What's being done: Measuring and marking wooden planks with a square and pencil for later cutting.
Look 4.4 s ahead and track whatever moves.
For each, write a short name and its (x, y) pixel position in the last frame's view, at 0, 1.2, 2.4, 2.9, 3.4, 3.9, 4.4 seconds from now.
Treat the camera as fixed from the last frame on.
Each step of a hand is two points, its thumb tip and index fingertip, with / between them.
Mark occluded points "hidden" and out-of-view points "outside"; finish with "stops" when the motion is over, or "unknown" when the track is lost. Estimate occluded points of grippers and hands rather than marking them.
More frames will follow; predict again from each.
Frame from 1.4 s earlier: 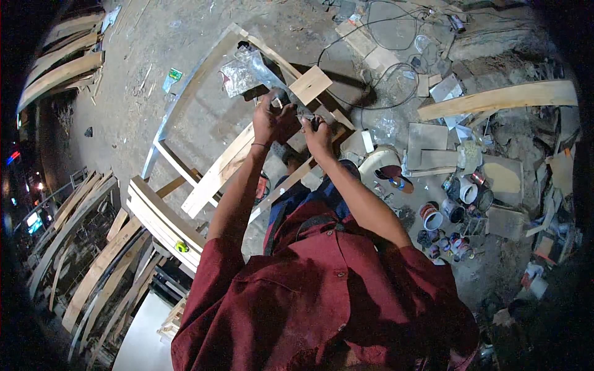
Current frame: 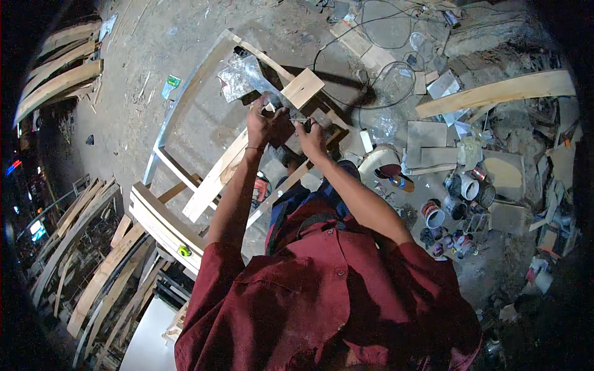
metal try square: (281, 96) (268, 86) (272, 89) (270, 95) (268, 98) (266, 101) (264, 102)
dark pencil: (309, 124) (301, 102) (312, 121) (306, 125) (301, 128) (298, 129) (296, 131)
left hand: (283, 109)/(270, 95) (286, 107)/(272, 92) (286, 107)/(271, 94) (282, 112)/(267, 96) (279, 115)/(264, 101) (276, 118)/(262, 103) (275, 119)/(261, 103)
right hand: (296, 122)/(302, 124) (294, 103)/(290, 94) (307, 118)/(309, 116) (299, 123)/(302, 119) (294, 128)/(300, 128) (290, 131)/(298, 132) (289, 130)/(297, 132)

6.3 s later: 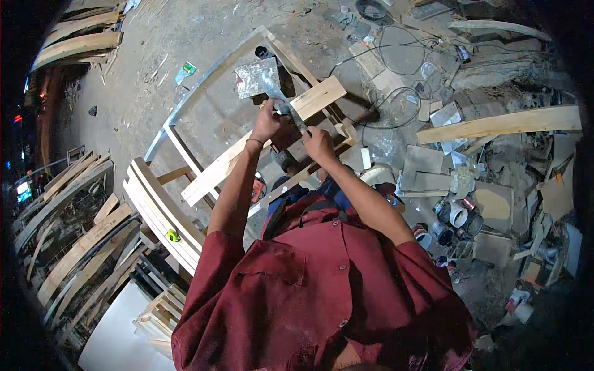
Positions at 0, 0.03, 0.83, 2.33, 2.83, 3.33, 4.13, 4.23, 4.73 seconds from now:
metal try square: (286, 104) (286, 104) (285, 103) (281, 98) (280, 97) (260, 117) (205, 167) (198, 171) (189, 174)
dark pencil: (307, 133) (307, 133) (307, 133) (303, 114) (328, 126) (293, 143) (229, 189) (223, 193) (218, 196)
left hand: (286, 117)/(281, 103) (286, 117)/(281, 103) (284, 118)/(278, 102) (283, 116)/(282, 102) (288, 116)/(281, 102) (263, 132)/(256, 119) (188, 190)/(185, 184) (189, 189)/(185, 182) (195, 189)/(192, 179)
right hand: (302, 132)/(308, 133) (302, 132)/(308, 132) (300, 132)/(308, 134) (298, 120)/(297, 109) (318, 131)/(325, 132) (287, 144)/(291, 141) (224, 192)/(225, 189) (219, 196)/(220, 194) (214, 198)/(216, 196)

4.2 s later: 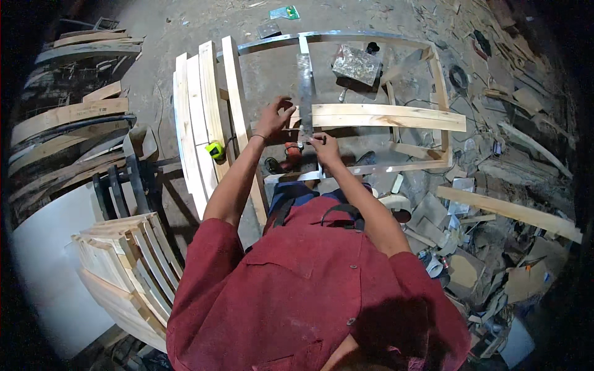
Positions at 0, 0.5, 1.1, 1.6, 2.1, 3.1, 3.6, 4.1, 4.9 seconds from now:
metal try square: (305, 100) (295, 96) (292, 94) (292, 95) (293, 94) (295, 94) (295, 94) (271, 95) (193, 184)
dark pencil: (318, 138) (310, 138) (310, 138) (310, 138) (309, 137) (315, 118) (308, 132) (339, 145) (426, 92)
left hand: (293, 109)/(289, 100) (296, 114)/(295, 103) (295, 115)/(293, 103) (295, 113)/(293, 101) (295, 114)/(293, 102) (295, 114)/(295, 102) (295, 113)/(294, 102) (279, 110)/(274, 106) (215, 177)/(201, 186)
right hand: (311, 138)/(312, 137) (304, 137)/(306, 137) (303, 137)/(303, 138) (303, 136)/(304, 137) (303, 137)/(304, 138) (313, 122)/(316, 114) (304, 134)/(309, 126) (341, 152)/(338, 141) (416, 101)/(410, 90)

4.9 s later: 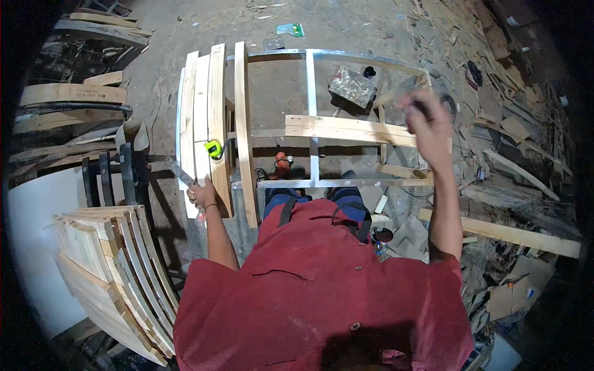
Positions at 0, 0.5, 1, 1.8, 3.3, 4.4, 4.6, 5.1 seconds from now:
dark pencil: (420, 107) (395, 114) (383, 118) hidden (64, 261) (64, 217) (64, 224) (67, 235)
pair of pale wooden planks: (371, 131) (369, 132) (368, 126) (362, 148) (86, 280) (81, 238) (85, 230) (80, 230)
left hand: (207, 178)/(192, 185) (286, 127)/(287, 127) (282, 129)/(275, 142) (347, 147)/(362, 144) (82, 276)/(81, 258) (62, 257)/(61, 256) (77, 270)/(66, 268) (80, 269)/(71, 264)
right hand: (410, 114)/(406, 104) (391, 136)/(387, 131) (386, 140)/(379, 110) (390, 174)/(378, 143) (69, 270)/(65, 252) (65, 223)/(70, 217) (67, 230)/(70, 224) (68, 238)/(68, 231)

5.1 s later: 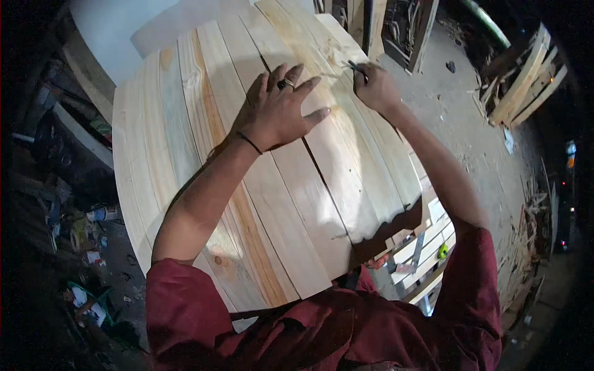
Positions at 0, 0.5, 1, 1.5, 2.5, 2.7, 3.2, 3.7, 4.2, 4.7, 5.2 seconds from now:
dark pencil: (357, 70) (405, 177) hidden hidden hidden hidden (419, 359) (407, 363) (412, 353) (417, 343) (452, 332)
pale wooden plank: (449, 263) (449, 263) (449, 263) (449, 263) (449, 263) (446, 258) (470, 290) (453, 317) (453, 312) stops
pale wooden plank: (446, 240) (446, 240) (446, 240) (446, 240) (446, 240) (446, 240) (446, 240) (446, 240) (446, 240) (443, 238) (471, 279)
neon yellow tape measure: (443, 251) (443, 251) (443, 251) (443, 251) (439, 233) stops
left hand: (325, 110)/(313, 73) (317, 108)/(308, 73) (329, 117)/(329, 98) (392, 307)/(394, 296) (443, 258)/(447, 239) (434, 265)/(430, 256) (464, 292)/(459, 288) (455, 314)/(454, 308) (440, 270)/(447, 260) (422, 263)/(423, 252) (457, 291)/(456, 286)
right hand: (356, 72)/(359, 72) (406, 181)/(407, 165) (374, 339)/(372, 340) (311, 364)/(309, 364) (357, 365)/(354, 366) (368, 361)/(365, 364) (420, 357)/(415, 357) (406, 362)/(401, 363) (412, 350)/(407, 351) (416, 340)/(411, 342) (448, 335)/(445, 335)

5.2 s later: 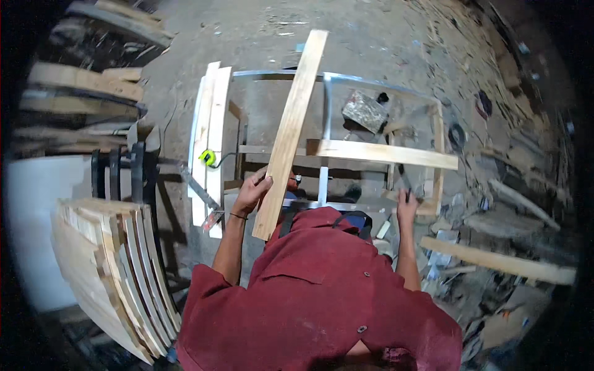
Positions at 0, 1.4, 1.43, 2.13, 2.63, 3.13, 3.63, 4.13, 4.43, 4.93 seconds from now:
dark pencil: (405, 181) (454, 168) (454, 167) (455, 167) (456, 165) (405, 161) (399, 153) (424, 181) (442, 195) (421, 163)
pale wooden plank: (385, 153) (386, 150) (386, 150) (388, 149) (390, 150) (390, 150) (390, 150) (390, 150) (395, 150) (405, 160)
pale wooden plank: (290, 134) (384, 164) (384, 163) (387, 164) (389, 165) (389, 165) (389, 165) (389, 165) (394, 164) (403, 169)
left hand: (271, 179)/(277, 168) (299, 158)/(291, 150) (298, 158)/(290, 149) (301, 158)/(293, 150) (333, 159)/(311, 145) (367, 159)/(370, 138) (366, 158)/(370, 139) (380, 164)/(386, 142) (386, 165)/(394, 146) (386, 170)/(390, 154)
right hand: (402, 191)/(400, 191) (447, 169)/(444, 169) (447, 168)/(445, 169) (450, 167)/(447, 163) (453, 164)/(456, 163) (404, 162)/(401, 158) (399, 154)/(395, 150) (422, 181)/(421, 175) (439, 191)/(439, 184) (417, 180)/(417, 169)

